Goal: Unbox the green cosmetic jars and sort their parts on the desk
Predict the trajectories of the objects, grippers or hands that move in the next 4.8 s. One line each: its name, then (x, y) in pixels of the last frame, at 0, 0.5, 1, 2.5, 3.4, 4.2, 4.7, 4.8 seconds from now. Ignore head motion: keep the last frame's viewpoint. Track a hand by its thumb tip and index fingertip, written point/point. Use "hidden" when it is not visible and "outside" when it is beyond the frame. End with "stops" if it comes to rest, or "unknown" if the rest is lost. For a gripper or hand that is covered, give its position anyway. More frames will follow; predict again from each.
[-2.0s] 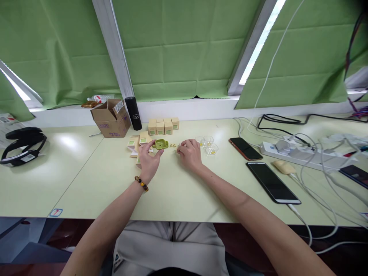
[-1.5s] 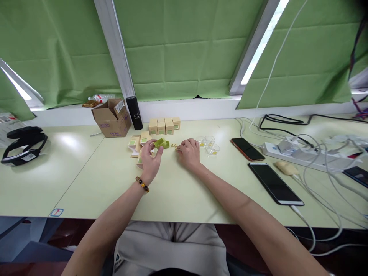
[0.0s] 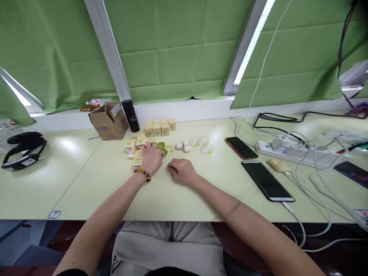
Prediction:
small beige product box: (172, 124) (172, 124) (172, 124) (173, 124) (173, 124) (174, 160) stops
left hand: (165, 154)/(164, 160) (167, 152)/(160, 159) (157, 149)/(157, 155) (164, 160)/(162, 167) (163, 158)/(164, 164) (169, 162)/(168, 150) (166, 166)/(168, 149) (167, 166)/(168, 149)
right hand: (171, 167)/(169, 170) (170, 167)/(169, 170) (170, 167)/(169, 170) (177, 129)/(175, 120) (178, 127)/(176, 120) (177, 155)/(182, 150) (176, 166)/(177, 153) (178, 164)/(179, 151)

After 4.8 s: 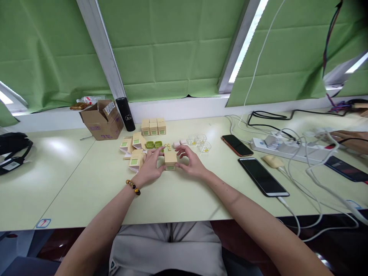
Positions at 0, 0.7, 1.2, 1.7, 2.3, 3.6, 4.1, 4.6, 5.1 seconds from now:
left hand: (165, 165)/(165, 148) (165, 165)/(166, 153) (169, 164)/(167, 153) (168, 164)/(173, 155) (168, 165)/(173, 153) (167, 166)/(175, 156) (166, 164)/(165, 149) (166, 165)/(170, 147) (165, 162)/(166, 144)
right hand: (176, 163)/(177, 150) (181, 165)/(177, 149) (181, 162)/(178, 156) (180, 162)/(178, 152) (176, 160)/(177, 147) (177, 166)/(175, 148) (183, 151)/(188, 142) (187, 155)/(178, 147) (186, 157)/(176, 162)

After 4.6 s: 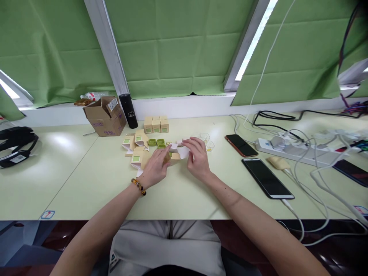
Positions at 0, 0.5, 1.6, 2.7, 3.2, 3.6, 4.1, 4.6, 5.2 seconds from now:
small beige product box: (175, 155) (172, 152) (167, 151) (162, 139) (174, 148) stops
green jar lid with white inner cup: hidden (170, 153) (178, 151) (178, 159) stops
clear outer jar: hidden hidden (177, 154) (178, 162) hidden hidden hidden hidden hidden
left hand: (168, 162)/(172, 145) (166, 160)/(168, 142) (158, 158)/(174, 145) (154, 143)/(157, 136) (164, 149)/(168, 142) (169, 157)/(170, 143) (172, 160)/(169, 144) (171, 159)/(169, 145) (172, 163)/(169, 145)
right hand: (189, 154)/(181, 145) (188, 155)/(178, 160) (183, 149)/(185, 152) (181, 153)/(180, 150) (178, 153)/(174, 154) (182, 150)/(180, 150) (180, 151)/(178, 150) stops

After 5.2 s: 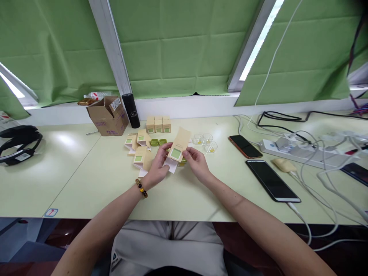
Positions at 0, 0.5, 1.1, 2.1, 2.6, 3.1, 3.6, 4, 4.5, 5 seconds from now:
small beige product box: (179, 146) (180, 146) (181, 149) (171, 144) (173, 151) (149, 151) (120, 160) (127, 161) stops
left hand: (175, 164)/(172, 145) (176, 160)/(173, 144) (180, 164)/(174, 145) (163, 146)/(158, 153) (159, 152)/(160, 151) (136, 147)/(138, 147) (115, 160)/(110, 164) (125, 164)/(119, 170) (120, 152)/(119, 154) (173, 160)/(176, 152)
right hand: (182, 152)/(180, 152) (184, 150)/(182, 150) (184, 150)/(181, 149) (198, 145)/(187, 148) (197, 144)/(189, 148) (195, 145)/(187, 149) (193, 147)/(186, 150) (192, 147)/(185, 151) (191, 149)/(187, 148) (185, 166)/(180, 151)

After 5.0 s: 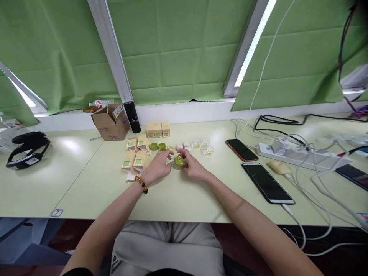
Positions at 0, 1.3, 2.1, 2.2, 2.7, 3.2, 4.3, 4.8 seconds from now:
green jar lid with white inner cup: (179, 161) (175, 155) (173, 157) (171, 157) (170, 153) (175, 159) (179, 158) (184, 154)
clear outer jar: (179, 166) (175, 157) (177, 158) (176, 157) (170, 156) (171, 159) (173, 162) (172, 165)
left hand: (171, 163)/(174, 156) (172, 160)/(172, 150) (176, 165)/(173, 150) (176, 165)/(171, 150) (174, 159)/(169, 148) (172, 163)/(171, 155) (177, 167)/(174, 158) (175, 170)/(173, 161)
right hand: (183, 169)/(178, 155) (182, 158)/(174, 155) (179, 164)/(180, 156) (180, 164)/(182, 154) (181, 164)/(181, 154) (177, 159)/(178, 159) (183, 152)/(185, 155) (187, 149)/(190, 151)

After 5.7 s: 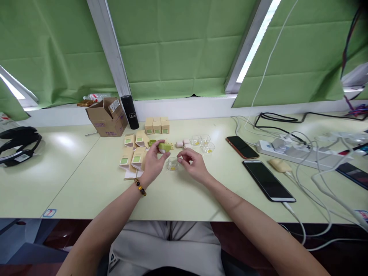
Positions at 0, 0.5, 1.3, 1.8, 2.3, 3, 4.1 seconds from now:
green jar lid with white inner cup: (165, 147) (159, 144) (161, 146) (161, 146) (163, 147) (171, 153) (174, 156)
clear outer jar: (172, 164) (182, 154) (202, 138) (201, 148) (200, 150) hidden hidden
left hand: (171, 152)/(165, 142) (161, 144)/(156, 140) (164, 147)/(159, 142) (165, 147)/(160, 142) (161, 147)/(159, 149) (168, 151)/(174, 152) (181, 164)/(168, 153)
right hand: (177, 158)/(178, 159) (185, 152)/(186, 157) (206, 138)/(203, 141) (204, 147)/(200, 151) (204, 148)/(201, 151) (175, 162)/(177, 147) (175, 163)/(177, 151)

